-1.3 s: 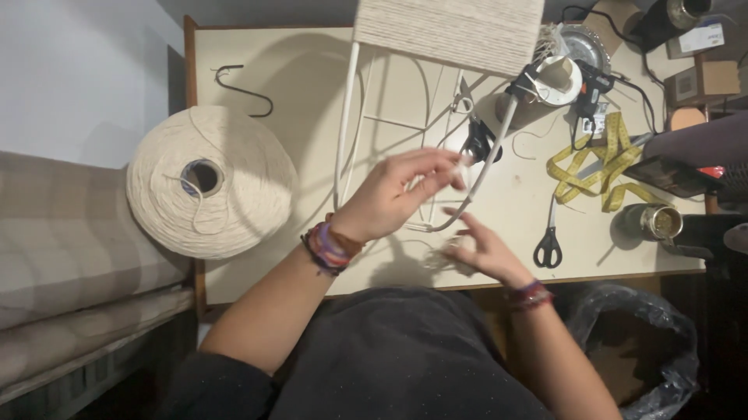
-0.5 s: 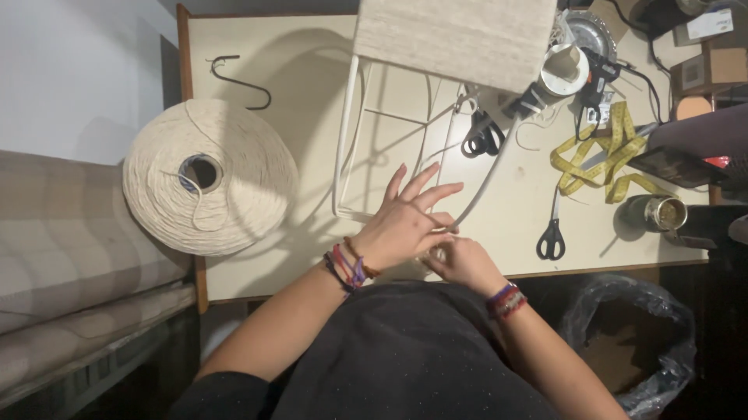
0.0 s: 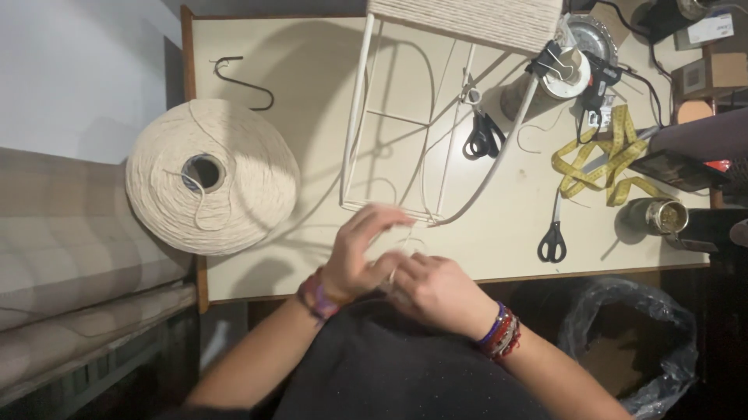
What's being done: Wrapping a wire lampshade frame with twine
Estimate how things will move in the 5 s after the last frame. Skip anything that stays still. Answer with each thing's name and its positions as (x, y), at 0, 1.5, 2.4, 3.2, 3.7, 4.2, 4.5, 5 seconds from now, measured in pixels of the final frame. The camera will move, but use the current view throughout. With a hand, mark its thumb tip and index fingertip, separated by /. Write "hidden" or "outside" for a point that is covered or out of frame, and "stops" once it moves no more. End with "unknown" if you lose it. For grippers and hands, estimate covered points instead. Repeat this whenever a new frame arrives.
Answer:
wire lampshade frame partly wrapped in twine: (450, 64) (450, 64) (451, 96) (451, 63) stops
small ball of cream twine: (400, 275) hidden (502, 240) (466, 234) (483, 236) (475, 247) (342, 275) (294, 165)
left hand: (410, 260)/(412, 219) (459, 156)/(477, 151) (362, 161)/(390, 160) (398, 281)/(399, 266) (419, 259)/(420, 259) (360, 248)/(363, 237) (288, 239)/(281, 201) (311, 173)/(304, 138)
right hand: (392, 295)/(399, 282) (456, 189)/(465, 153) (490, 246)/(497, 220) (457, 242)/(456, 222) (477, 235)/(461, 215) (466, 262)/(460, 228) (335, 298)/(332, 255) (478, 302)/(468, 270)

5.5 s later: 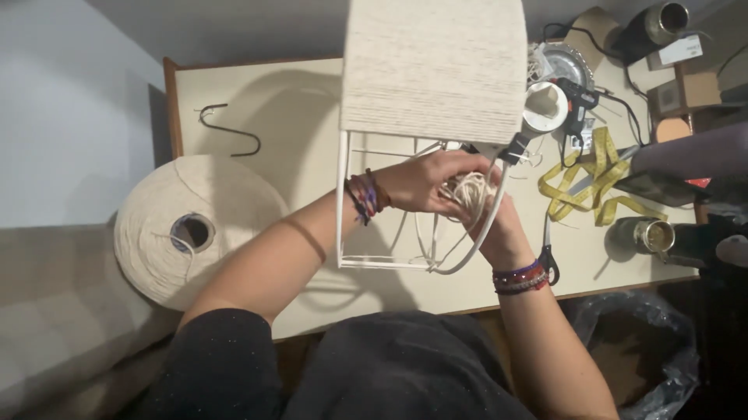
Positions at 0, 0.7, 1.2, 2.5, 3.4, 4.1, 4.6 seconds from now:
wire lampshade frame partly wrapped in twine: (430, 123) (430, 123) (430, 123) (430, 123) (429, 186) (425, 145) (430, 150)
small ball of cream twine: (470, 192) (480, 369) (479, 367) (334, 238) (539, 265) (494, 260) (500, 268)
left hand: (476, 226)/(497, 179) (356, 296)/(357, 293) (453, 320)/(452, 312) (366, 227)/(360, 187) (332, 272)/(350, 287) (330, 225)/(351, 233) (333, 236)/(356, 245)
right hand: (469, 191)/(460, 160) (472, 369)/(457, 326) (476, 333)/(452, 267) (500, 300)/(485, 313) (532, 244)/(539, 237) (486, 259)/(504, 235) (441, 252)/(441, 231)

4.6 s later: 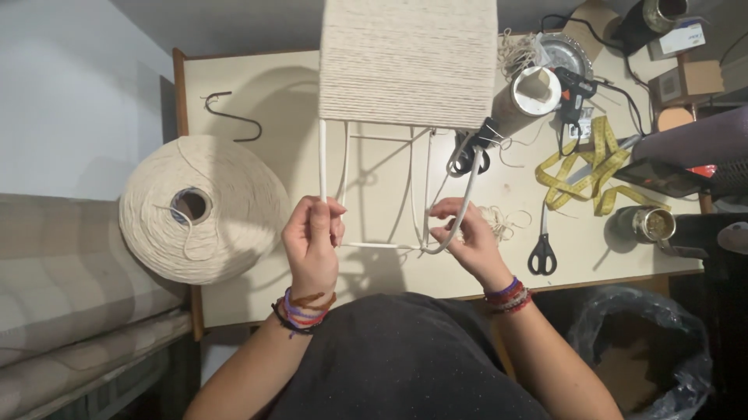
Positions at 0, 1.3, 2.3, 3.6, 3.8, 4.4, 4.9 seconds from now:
wire lampshade frame partly wrapped in twine: (406, 111) (409, 104) (415, 106) (401, 104) (405, 118) (415, 125) (414, 114)
left hand: (319, 201)/(341, 213) (333, 204)/(352, 216) (469, 209)/(455, 155) (367, 229)/(372, 224) (365, 237)/(362, 229) (331, 197)/(327, 198) (429, 182)/(431, 195)
right hand: (430, 230)/(431, 209) (449, 259)/(452, 260) (484, 203)/(486, 167) (493, 168)/(473, 177) (503, 239)/(468, 230) (494, 225)/(480, 230) (470, 198)/(444, 189)

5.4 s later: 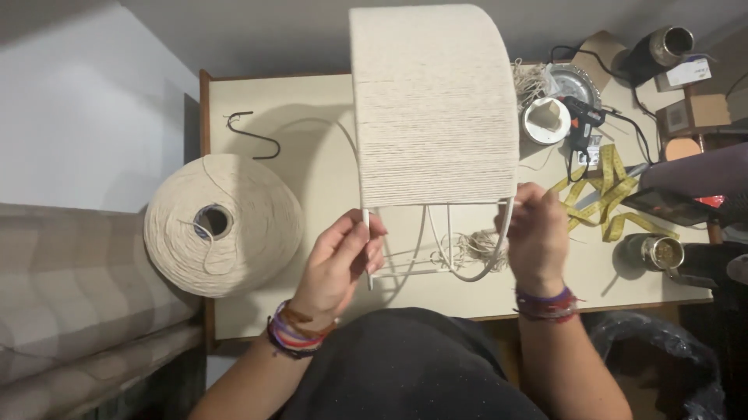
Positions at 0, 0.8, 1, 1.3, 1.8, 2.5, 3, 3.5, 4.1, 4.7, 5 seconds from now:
left hand: (363, 224)/(384, 226) (403, 246)/(402, 270) (413, 250)/(415, 265) (379, 245)/(383, 273) (367, 251)/(372, 271) (376, 266)/(390, 278) (350, 252)/(348, 250) (350, 223)/(344, 226) (385, 222)/(401, 209) (359, 226)/(377, 225) (358, 225)/(377, 224)
right hand: (557, 189)/(512, 201) (424, 268)/(408, 257) (410, 294)/(388, 276) (531, 253)/(532, 263) (523, 224)/(495, 210) (505, 223)/(500, 221) (513, 231)/(501, 227) (515, 236)/(508, 235) (513, 232)/(475, 209) (547, 208)/(540, 219) (547, 206)/(540, 219)

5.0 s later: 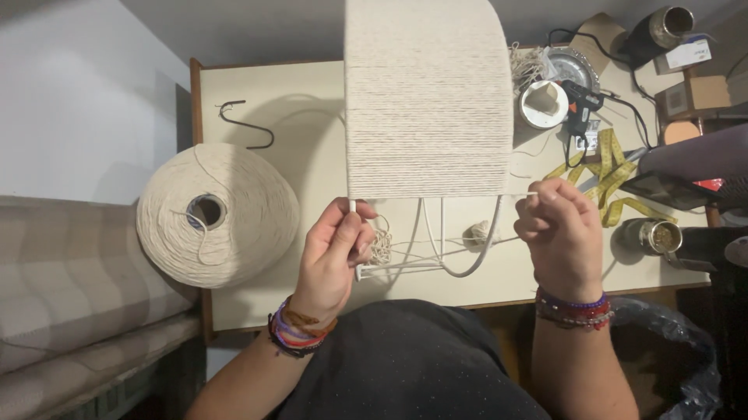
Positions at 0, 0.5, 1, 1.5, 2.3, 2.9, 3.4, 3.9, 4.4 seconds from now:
left hand: (353, 213)/(372, 211) (381, 241)/(410, 244) (381, 226)/(383, 253) (377, 225)/(375, 250) (381, 236)/(380, 257) stops
right hand: (545, 190)/(538, 204) (408, 268)/(397, 254) (551, 246)/(557, 265) (488, 269)/(496, 244) (512, 234)/(508, 216) (492, 207)/(493, 207) (424, 252)/(422, 237) (494, 232)/(499, 209) (492, 194)/(485, 184)

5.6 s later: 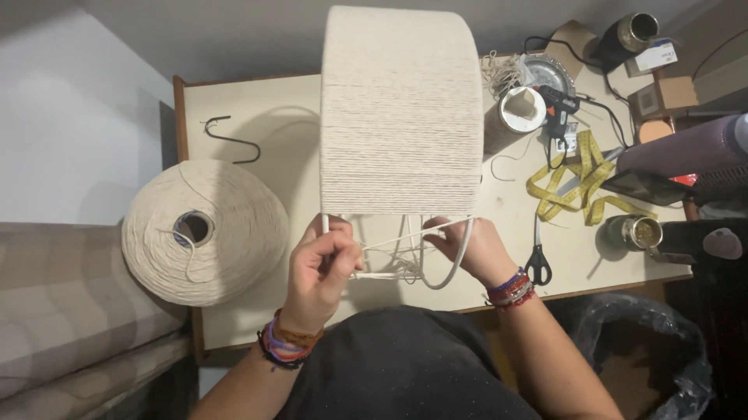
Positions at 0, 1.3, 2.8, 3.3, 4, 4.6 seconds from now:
left hand: (358, 246)/(357, 269) (317, 230)/(322, 245) (349, 175)/(356, 188) (360, 242)/(360, 202) (368, 246)/(370, 234) (390, 251)/(397, 260)
right hand: (429, 238)/(431, 227) (481, 235)/(476, 261) (452, 239)/(419, 199) (487, 211)/(466, 220) (518, 192)/(506, 197) (397, 289)/(378, 278)

